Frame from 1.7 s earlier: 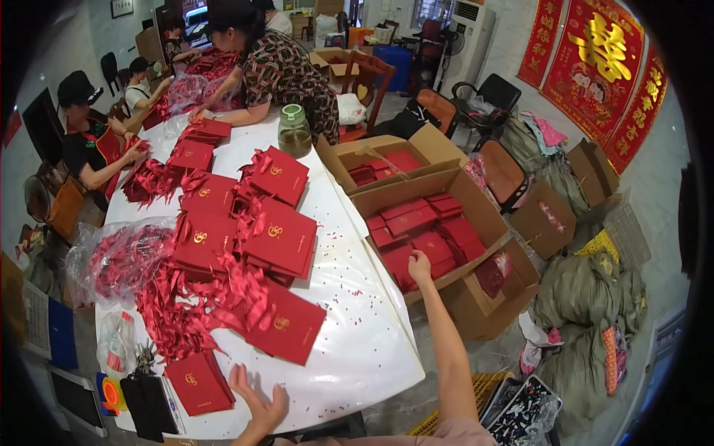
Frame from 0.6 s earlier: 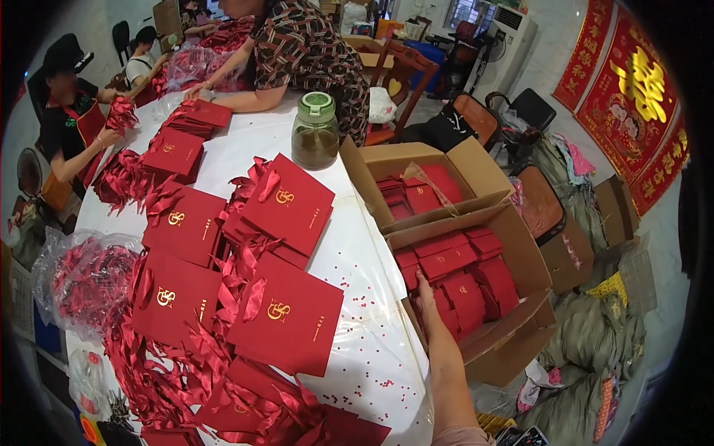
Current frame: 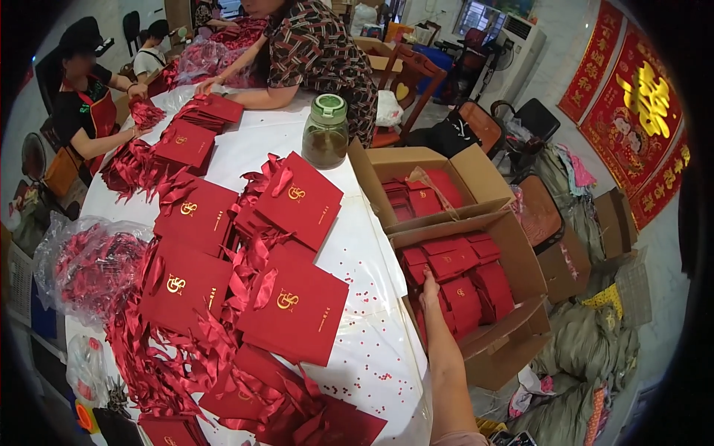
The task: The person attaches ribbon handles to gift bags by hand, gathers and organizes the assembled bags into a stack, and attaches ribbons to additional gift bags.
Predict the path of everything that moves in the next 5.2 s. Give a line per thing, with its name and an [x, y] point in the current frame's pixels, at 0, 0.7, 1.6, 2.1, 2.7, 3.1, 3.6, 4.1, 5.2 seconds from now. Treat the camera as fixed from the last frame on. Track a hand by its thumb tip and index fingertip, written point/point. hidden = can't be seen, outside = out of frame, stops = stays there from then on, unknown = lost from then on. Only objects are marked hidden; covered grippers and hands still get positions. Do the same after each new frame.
stack of flat red gift bags: [424, 299] [452, 342] outside outside outside outside outside outside outside
small bunch of red gift bags with ribbon handles: [344, 425] [344, 425] [344, 425] [344, 425] [344, 425] [344, 425] [344, 425] [334, 418] [339, 377]
left hand: outside/[253, 442] outside/[250, 437] outside outside outside outside outside outside outside
right hand: [419, 269]/[420, 266] [468, 350]/[457, 343] outside outside/[323, 442] outside outside/[229, 433] [196, 424]/[209, 398] [306, 436]/[326, 418] [338, 412]/[337, 393]

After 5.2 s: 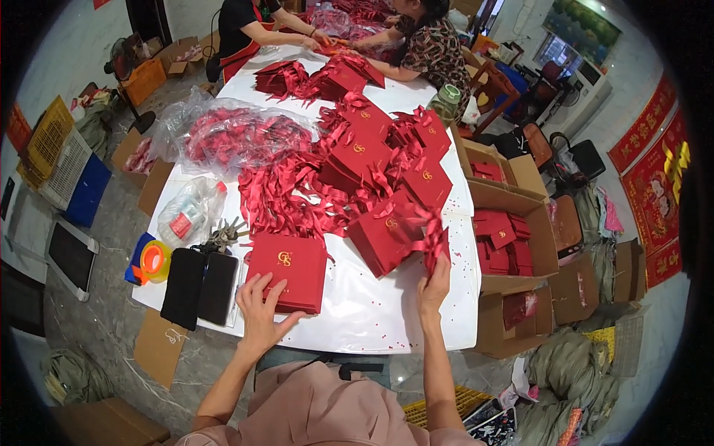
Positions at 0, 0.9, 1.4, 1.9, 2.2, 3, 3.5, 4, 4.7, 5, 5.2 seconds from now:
small bunch of red gift bags with ribbon handles: [435, 245] [404, 220] [411, 222] [418, 228] [420, 226] [425, 234] stops
thick pile of red gift bags with ribbon handles: [384, 234] [378, 232] [377, 231] [376, 222] stops
single red gift bag with gold logo: [287, 270] [287, 270] [287, 270] [287, 270] [287, 270] [292, 271] [379, 308] stops
red satin ribbon: hidden hidden hidden hidden hidden hidden hidden [331, 254] [330, 252] [338, 259] [345, 268]
left hand: [300, 314]/[284, 282] [304, 307]/[294, 287] [300, 305]/[290, 284] [302, 291]/[294, 270] [301, 292]/[293, 270] [284, 295]/[265, 264] [278, 291]/[267, 267] [334, 328]/[342, 320] [357, 314]/[364, 291] [351, 293]/[356, 272] [376, 300]/[380, 293]
right hand: [426, 274]/[436, 250] [363, 226]/[391, 200] [376, 237]/[408, 211] [371, 258]/[393, 226] [373, 258]/[397, 223] [312, 273]/[326, 268] [402, 308]/[408, 305] [341, 265]/[343, 261] [336, 262]/[342, 257] [363, 282]/[366, 278] [388, 296]/[389, 295]

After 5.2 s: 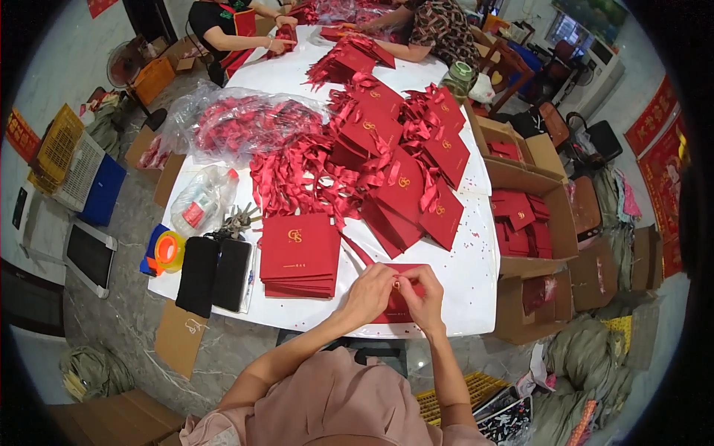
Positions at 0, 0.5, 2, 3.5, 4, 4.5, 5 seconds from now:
single red gift bag with gold logo: [396, 294] [399, 293] [381, 313] [383, 316] [378, 313] [384, 314] [386, 318]
red satin ribbon: [359, 251] [451, 314] [401, 286] [412, 306] [397, 292] [420, 305] [396, 282]
left hand: [391, 283]/[395, 276] [402, 296]/[402, 272] [390, 294]/[391, 288] [400, 306]/[401, 300] [392, 293]/[390, 286] [394, 293]/[392, 285] [373, 306]/[374, 287]
right hand: [403, 279]/[404, 277] [502, 299]/[497, 309] [398, 294]/[403, 295] [422, 275]/[422, 277] [400, 318]/[400, 311] [440, 314]/[439, 318] [393, 304]/[391, 299]

